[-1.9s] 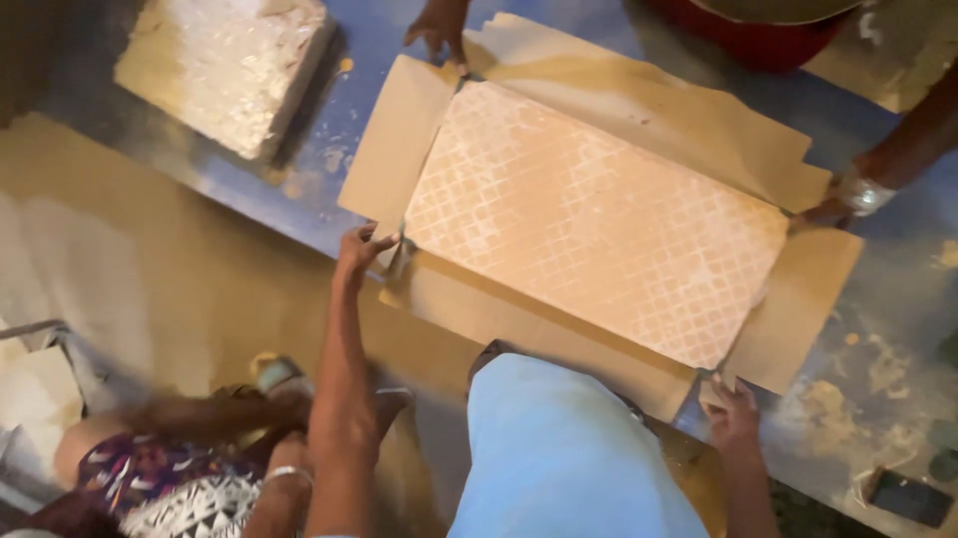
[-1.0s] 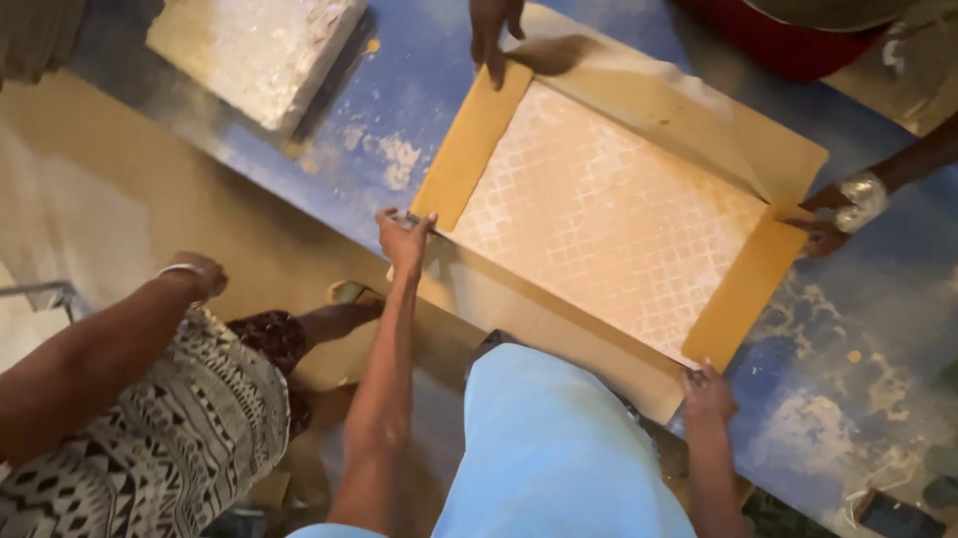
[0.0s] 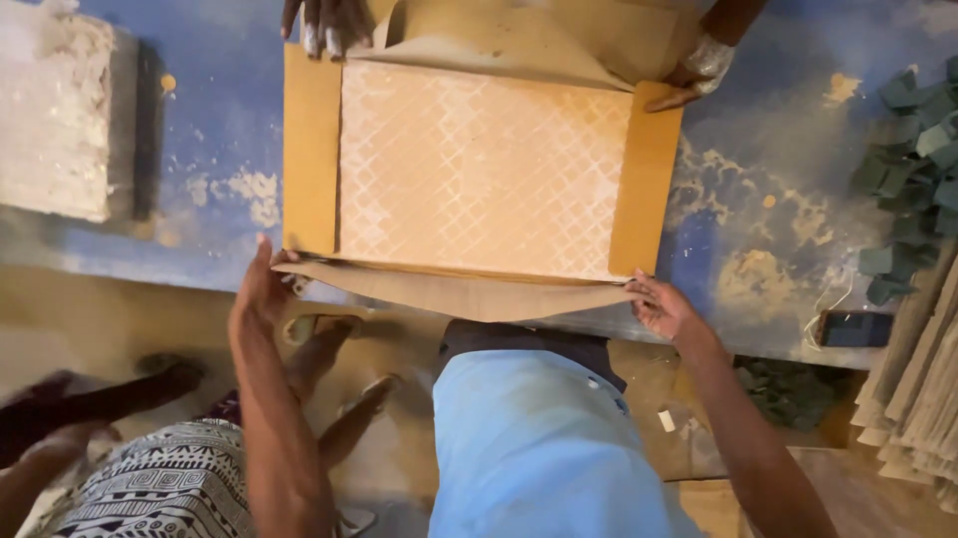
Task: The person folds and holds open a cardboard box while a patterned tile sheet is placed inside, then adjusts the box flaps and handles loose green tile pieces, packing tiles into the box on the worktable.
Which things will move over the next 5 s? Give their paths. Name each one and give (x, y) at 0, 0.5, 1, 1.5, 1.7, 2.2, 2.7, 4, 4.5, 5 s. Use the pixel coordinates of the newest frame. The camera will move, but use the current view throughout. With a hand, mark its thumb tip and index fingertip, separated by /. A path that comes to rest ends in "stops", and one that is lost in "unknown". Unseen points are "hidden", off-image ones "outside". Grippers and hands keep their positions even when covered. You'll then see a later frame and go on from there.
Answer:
yellow-brown cardboard box: (479, 164) (504, 161) (522, 157) (515, 110) (646, 1) hidden hidden hidden hidden hidden
yellow-brown cardboard box: hidden hidden hidden hidden hidden hidden (537, 125) outside stops
left hand: (274, 243)/(301, 251) (453, 287)/(406, 272) (460, 228)/(408, 244) (515, 177)/(480, 170) (657, 208)/(658, 191) (792, 299)/(785, 263) (495, 238)/(497, 247) (578, 325)/(571, 319) (701, 424)/(688, 412) (767, 351)/(748, 311)
right hand: (638, 268)/(632, 286) (667, 253)/(670, 255) (695, 239)/(668, 233) unknown

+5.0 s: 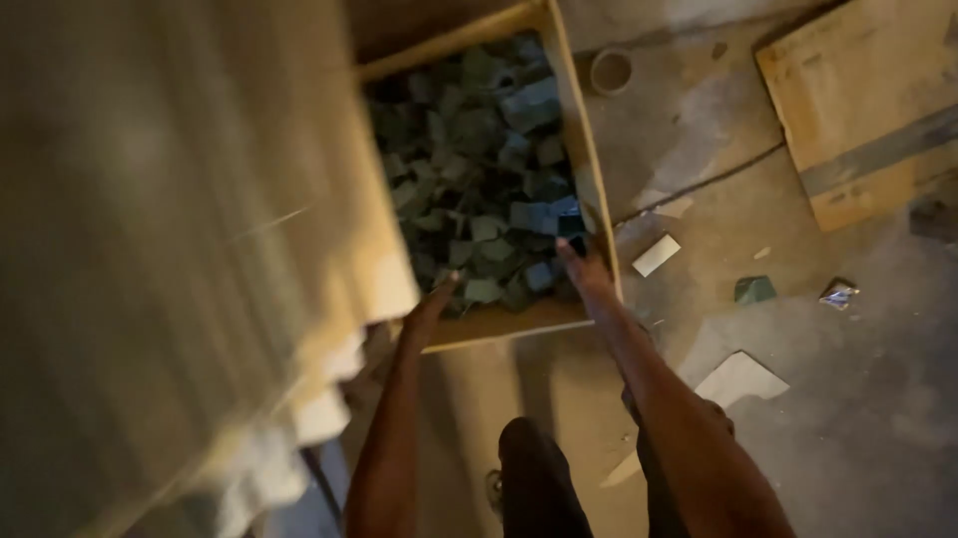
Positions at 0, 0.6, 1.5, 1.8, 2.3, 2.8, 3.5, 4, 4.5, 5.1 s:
handful of green corner pieces: hidden (505, 260) (525, 238) (465, 258) (405, 138) hidden hidden hidden hidden hidden
handful of green corner pieces: hidden hidden hidden hidden hidden hidden (546, 214) (548, 213) (565, 168) (574, 201)
left hand: (457, 285)/(409, 269) (475, 235)/(449, 221) (483, 237)/(456, 223) (433, 271)/(395, 258) (352, 140)/(326, 152) (482, 369)/(457, 354) (499, 179)/(469, 190) (522, 203)/(517, 206) (532, 193)/(516, 194) (551, 219)/(524, 211)
right hand: (562, 248)/(585, 227) (532, 241)/(515, 241) (534, 229)/(521, 220) (494, 255)/(490, 235) (420, 99)/(427, 88) (529, 301)/(511, 291) (613, 188)/(594, 197) (587, 191)/(575, 194) (584, 157)/(580, 157) (608, 201)/(612, 197)

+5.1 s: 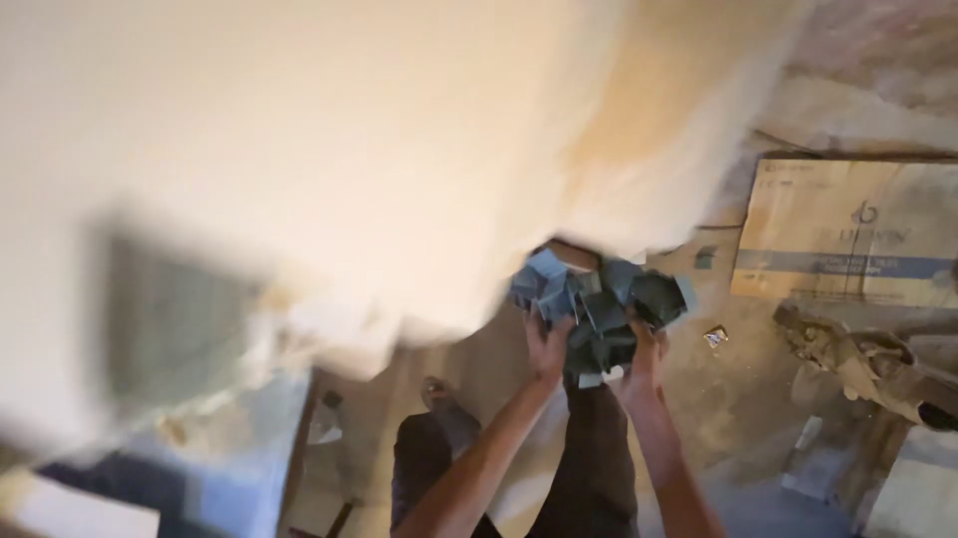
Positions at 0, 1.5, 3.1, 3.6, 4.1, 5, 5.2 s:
yellow-brown cardboard box: (82, 511) (82, 511) (82, 511) (82, 511) (82, 511) outside outside
green corner piece: hidden (358, 366) outside outside outside hidden hidden
green corner piece: hidden hidden hidden (531, 313) (418, 479) hidden hidden
left hand: (567, 318)/(540, 298) (334, 335)/(358, 345) outside outside outside outside outside
right hand: (633, 319)/(637, 313) (591, 365)/(593, 357) unknown

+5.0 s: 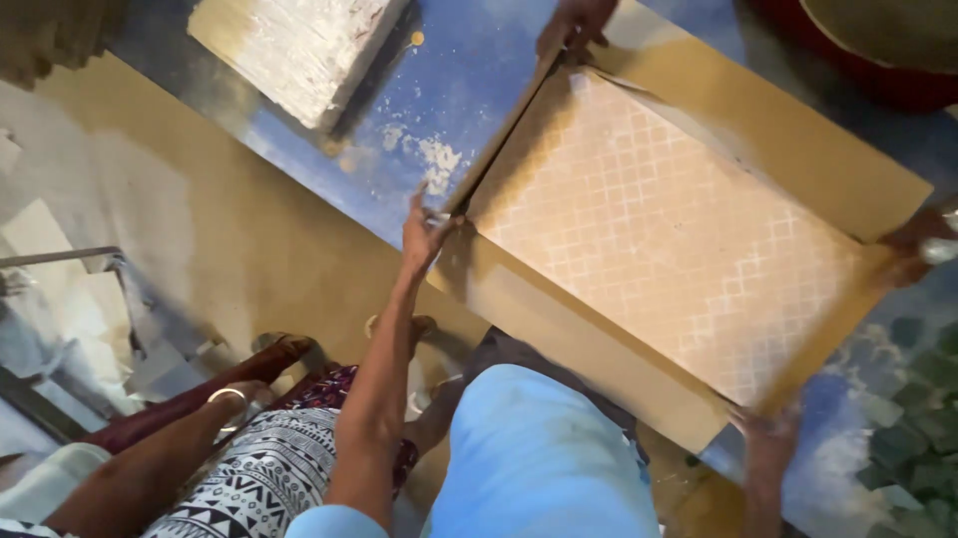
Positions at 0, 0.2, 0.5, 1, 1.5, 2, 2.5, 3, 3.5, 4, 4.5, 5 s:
yellow-brown cardboard box: (666, 232) (640, 223) (650, 196) (699, 219) (709, 261) (737, 221) outside hidden hidden hidden hidden hidden
yellow-brown cardboard box: hidden hidden hidden hidden hidden hidden hidden hidden hidden hidden outside (631, 245)
left hand: (463, 220)/(442, 209) (481, 241)/(456, 188) (448, 189)/(431, 189) (485, 174)/(478, 195) (620, 348)/(647, 319) (641, 305)/(667, 271) (682, 430)/(704, 395) (660, 418)/(661, 397) (658, 424)/(661, 403) (672, 442)/(672, 423) (854, 525)/(839, 445) (561, 349)/(557, 342)
right hand: (748, 407)/(776, 391) (722, 381)/(746, 372) (720, 381)/(712, 378) (740, 379)/(717, 383) (748, 377)/(734, 362) outside outside outside outside outside outside (619, 432)/(609, 411)

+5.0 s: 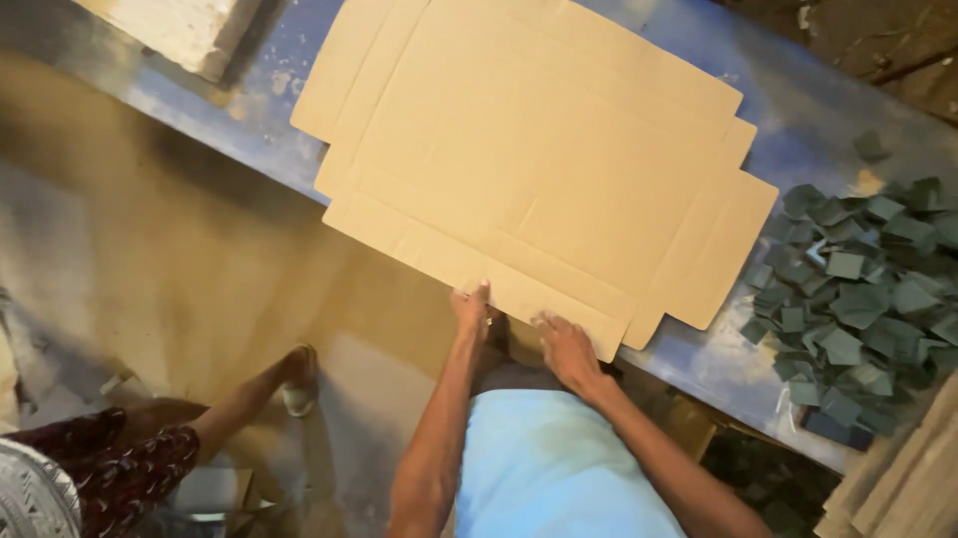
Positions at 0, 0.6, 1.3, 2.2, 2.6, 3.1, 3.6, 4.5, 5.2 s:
yellow-brown cardboard box: (531, 157) (549, 121) (762, 149) stops
green corner piece: hidden hidden (800, 418) (688, 407) (655, 462) (581, 468) hidden hidden hidden
green corner piece: hidden hidden hidden (837, 340) (742, 408) (778, 364) (815, 319) (957, 458) outside
left hand: (485, 283)/(481, 279) (485, 269)/(474, 265) (807, 411)/(794, 416) (696, 419)/(680, 405) (663, 469)/(651, 459) (573, 421)/(567, 410) (759, 293)/(757, 278) (599, 382)/(593, 372) (639, 383)/(620, 378)
right hand: (548, 341)/(535, 324) (732, 426)/(740, 411) (811, 441)/(802, 425) (830, 364)/(830, 357) (753, 419)/(731, 399) (778, 405)/(775, 395) (835, 317)/(826, 312) outside outside

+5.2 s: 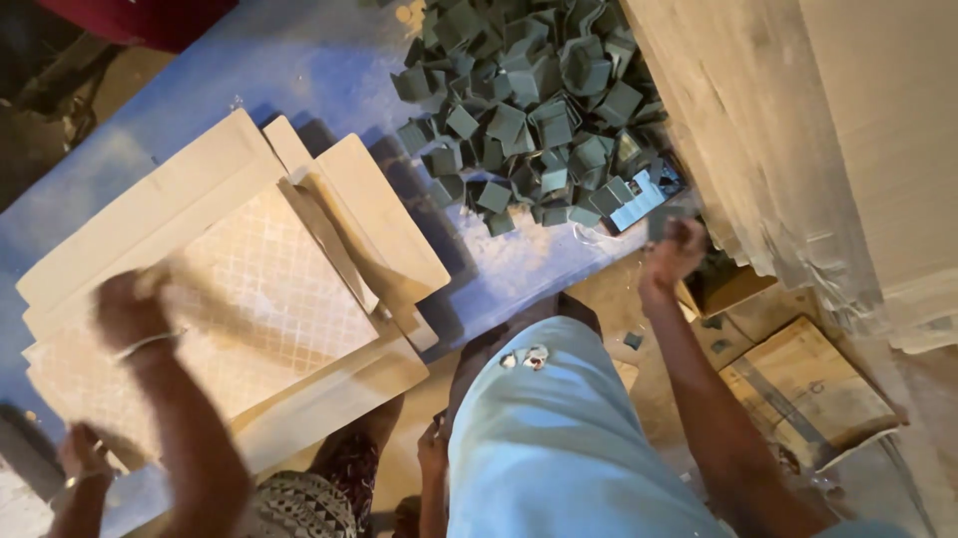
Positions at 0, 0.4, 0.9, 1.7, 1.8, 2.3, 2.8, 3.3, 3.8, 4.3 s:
yellow-brown cardboard box: (232, 299) (232, 299) (232, 299) (232, 299) (232, 299) (232, 299) (232, 299) (217, 318) (228, 313) (233, 316)
green corner piece: hidden (411, 426) (437, 409) (314, 472) (255, 498) (163, 505) (152, 492) hidden hidden hidden
green corner piece: (669, 226) (651, 151) (571, 231) (430, 273) (417, 274) (433, 273) (442, 299) (439, 281) hidden hidden
left hand: (441, 419)/(443, 416) (404, 416)/(407, 418) (436, 415)/(430, 399) (311, 482)/(318, 476) (257, 506)/(270, 499) (145, 499)/(160, 503) (139, 492)/(160, 488) (151, 478)/(137, 487) (149, 462)/(154, 450) (174, 478)/(198, 485)
right hand: (673, 215)/(675, 213) (625, 151)/(634, 155) (577, 233)/(581, 219) (420, 273)/(428, 275) (413, 279)/(428, 283) (424, 276)/(432, 278) (437, 307)/(447, 297) (447, 289)/(467, 282) (435, 273)/(448, 278) (430, 269)/(449, 261)

